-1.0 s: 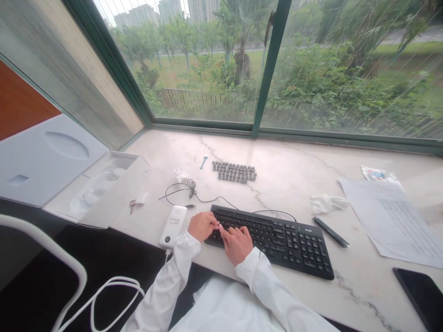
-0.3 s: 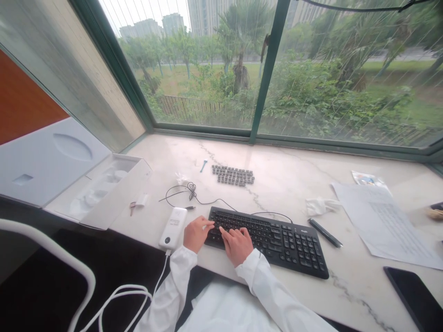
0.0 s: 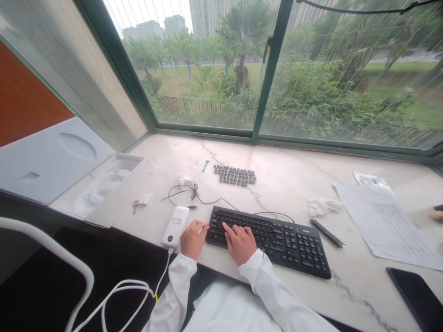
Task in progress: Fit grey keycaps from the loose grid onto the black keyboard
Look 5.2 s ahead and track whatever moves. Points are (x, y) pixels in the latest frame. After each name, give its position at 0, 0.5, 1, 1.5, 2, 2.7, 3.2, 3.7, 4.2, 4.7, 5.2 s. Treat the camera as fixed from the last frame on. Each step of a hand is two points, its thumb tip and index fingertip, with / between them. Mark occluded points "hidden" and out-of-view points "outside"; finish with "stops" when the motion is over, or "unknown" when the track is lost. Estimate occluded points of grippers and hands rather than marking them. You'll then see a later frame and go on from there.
grey keycap: (216, 172) (216, 172) (216, 172) (216, 172) (215, 170) (220, 219) stops
left hand: (207, 226)/(209, 225) (208, 225)/(210, 223) (210, 201)/(211, 200) (215, 173)/(214, 170) (215, 173)/(215, 171) (219, 223)/(221, 220) stops
right hand: (229, 234)/(223, 223) (222, 237)/(219, 231) (223, 237)/(219, 228) (230, 240)/(224, 232) (236, 237)/(230, 229) (228, 236)/(223, 229) (230, 241)/(225, 234) (231, 241)/(225, 234) (230, 239)/(225, 232) (230, 239)/(225, 232) (230, 236)/(224, 229)

